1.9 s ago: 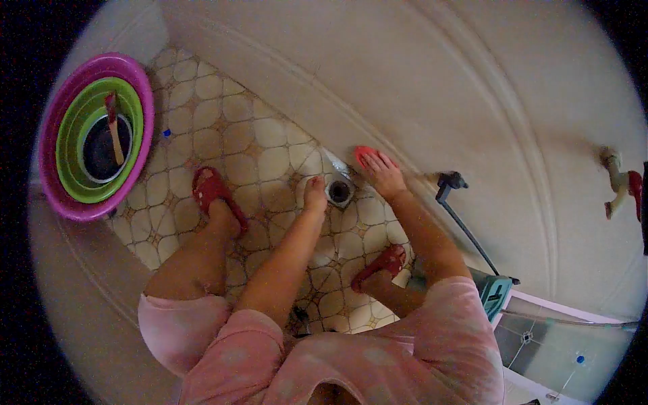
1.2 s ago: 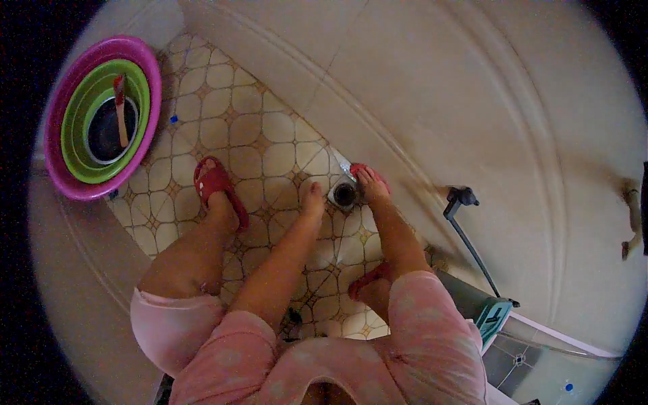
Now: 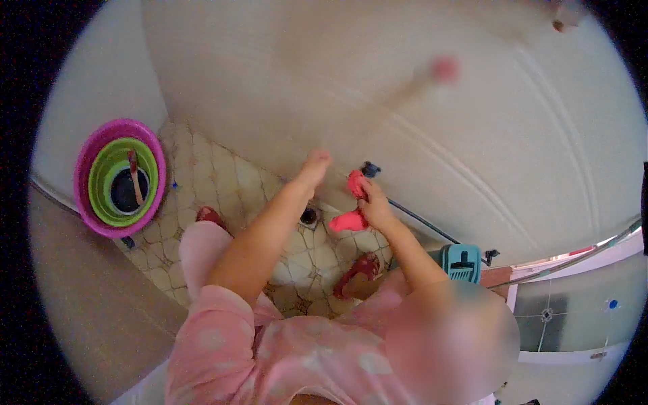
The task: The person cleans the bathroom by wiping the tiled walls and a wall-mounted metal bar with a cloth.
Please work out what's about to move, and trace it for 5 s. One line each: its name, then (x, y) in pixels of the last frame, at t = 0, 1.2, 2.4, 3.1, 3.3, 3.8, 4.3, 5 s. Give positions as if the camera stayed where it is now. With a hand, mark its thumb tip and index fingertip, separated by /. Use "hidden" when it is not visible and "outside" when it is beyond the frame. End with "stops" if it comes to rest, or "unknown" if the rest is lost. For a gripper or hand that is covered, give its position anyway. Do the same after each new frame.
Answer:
red cleaning cloth: (353, 202) (489, 147) (510, 113) outside outside (504, 93) (452, 48) (496, 188)
left hand: (331, 157)/(326, 157) (356, 130)/(349, 107) (351, 126)/(350, 90) (349, 129)/(351, 92) (347, 125)/(352, 98) (346, 135)/(347, 108) (342, 142)/(343, 114) (349, 156)/(354, 131)
right hand: (360, 201)/(360, 177) (481, 147)/(495, 148) (514, 123)/(526, 114) outside outside (506, 103)/(511, 90) (453, 66)/(452, 49) (494, 192)/(508, 193)

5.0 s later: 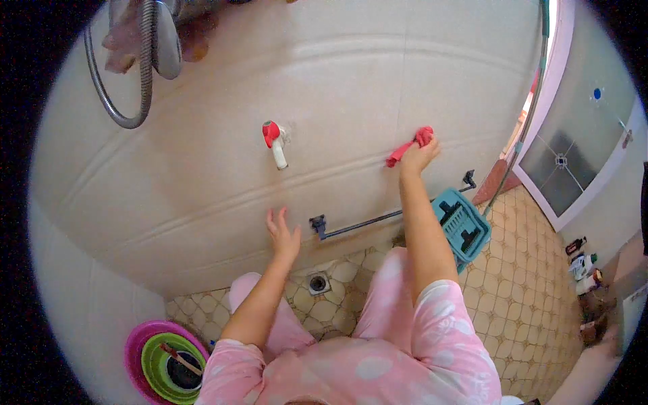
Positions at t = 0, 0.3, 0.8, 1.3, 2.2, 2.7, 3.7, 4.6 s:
red cleaning cloth: (416, 142) (356, 153) (345, 155) (264, 180) (413, 165) (403, 164) (314, 202) (321, 206)
left hand: (297, 227)/(283, 209) (305, 225)/(293, 206) (300, 226)/(291, 206) (299, 220)/(286, 202) (339, 216)/(337, 196) (344, 217)/(345, 197) (303, 230)/(300, 211) (294, 234)/(298, 220)
right hand: (417, 145)/(428, 136) (358, 158)/(364, 147) (352, 162)/(352, 148) (271, 192)/(268, 183) (417, 165)/(423, 162) (401, 164)/(412, 162) (315, 210)/(320, 206) (320, 216)/(324, 209)

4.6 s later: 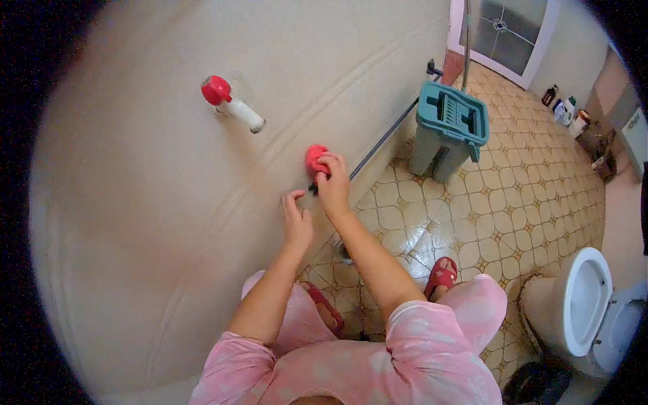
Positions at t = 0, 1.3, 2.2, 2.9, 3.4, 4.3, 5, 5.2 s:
red cleaning cloth: (317, 160) (364, 170) (364, 173) (327, 239) (373, 182) (361, 201) (353, 200) (342, 212)
left hand: (305, 211)/(299, 193) (322, 208)/(322, 191) (326, 212)/(324, 193) (324, 219)/(330, 210) (325, 221)/(334, 210) (340, 212)/(345, 204) (358, 211)/(358, 197) (358, 207)/(356, 194)
right hand: (322, 172)/(323, 161) (367, 168)/(370, 163) (367, 169)/(368, 165) (336, 230)/(337, 229) (374, 178)/(372, 179) (367, 190)/(364, 188) (354, 203)/(354, 199) (341, 214)/(342, 210)

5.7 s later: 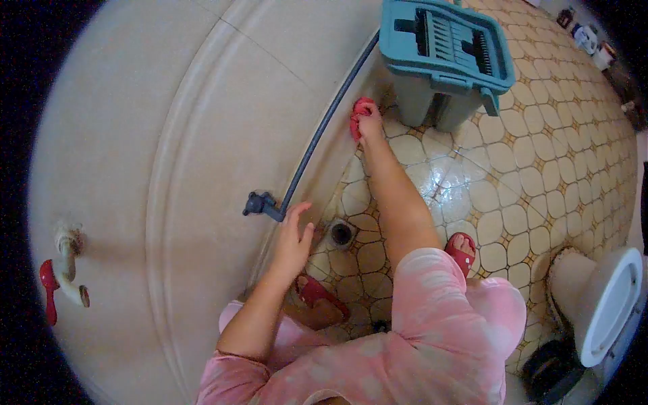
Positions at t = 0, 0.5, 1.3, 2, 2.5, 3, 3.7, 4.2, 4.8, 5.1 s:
red cleaning cloth: (359, 115) (307, 194) (331, 127) (316, 162) (315, 160) (292, 168) (340, 85) (314, 116) (275, 169) (294, 137)
left hand: (311, 225)/(308, 206) (315, 225)/(319, 208) (287, 221)/(287, 192) (289, 217)/(287, 189) (290, 216)/(288, 188) (291, 213)/(287, 187) (289, 215)/(286, 190) (290, 215)/(284, 191) (298, 222)/(289, 202) (290, 221)/(284, 199)
right hand: (357, 118)/(358, 108) (302, 208)/(303, 200) (330, 134)/(328, 126) (316, 158)/(313, 159) (315, 163)/(314, 159) (296, 176)/(293, 170) (335, 86)/(337, 78) (292, 204)/(291, 192) (268, 169)/(283, 148) (273, 139)/(296, 116)

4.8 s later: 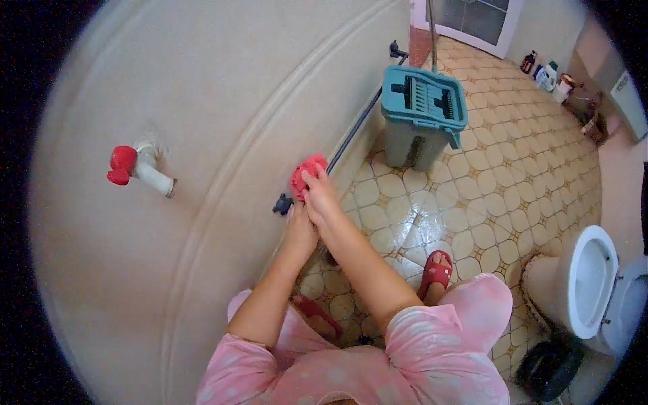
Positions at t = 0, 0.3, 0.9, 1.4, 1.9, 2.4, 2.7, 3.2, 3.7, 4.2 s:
red cleaning cloth: (308, 173) (319, 157) (335, 125) (350, 101) (319, 72) (343, 96) (347, 66) (266, 106) (185, 31) (287, 49)
left hand: (318, 216)/(312, 201) (311, 215)/(309, 199) (305, 210)/(306, 191) (309, 197)/(310, 176) (315, 195)/(315, 174) (307, 196)/(308, 175) (302, 201)/(305, 179) (278, 200)/(276, 182) (255, 209)/(253, 187) (251, 221)/(249, 198)
right hand: (305, 170)/(313, 161) (306, 154)/(320, 142) (317, 130)/(334, 113) (332, 99)/(349, 92) (284, 102)/(302, 66) (327, 98)/(342, 87) (328, 59)/(343, 51) (253, 157)/(246, 119) (177, 68)/(158, 42) (268, 63)/(281, 32)

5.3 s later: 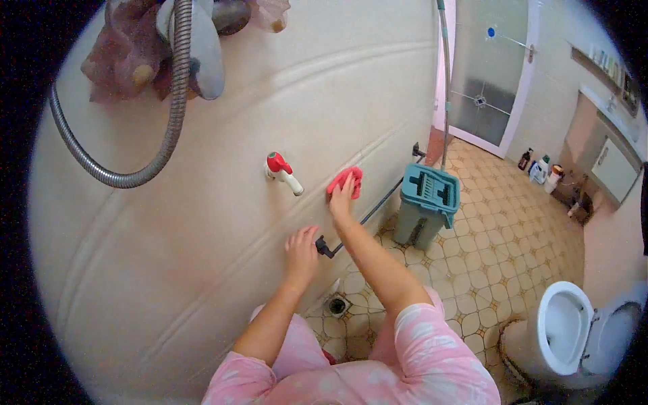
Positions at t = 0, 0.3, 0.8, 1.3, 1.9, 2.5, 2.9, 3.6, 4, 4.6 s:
red cleaning cloth: (346, 182) (330, 187) (338, 179) (354, 160) (406, 101) (377, 93) (402, 76) (366, 59) (402, 82) (367, 177)
left hand: (311, 243)/(315, 227) (303, 247)/(306, 231) (322, 233)/(326, 222) (334, 213)/(339, 200) (357, 183)/(362, 172) (359, 176)/(365, 166) (357, 178)/(362, 169) (356, 174)/(362, 163) (358, 186)/(364, 176) (353, 200)/(357, 192)
right hand: (335, 185)/(351, 173) (315, 199)/(331, 178) (328, 192)/(338, 167) (340, 170)/(350, 147) (400, 98)/(410, 90) (366, 104)/(365, 83) (395, 74)/(406, 64) (355, 69)/(356, 47) (397, 81)/(407, 72) (361, 176)/(375, 171)

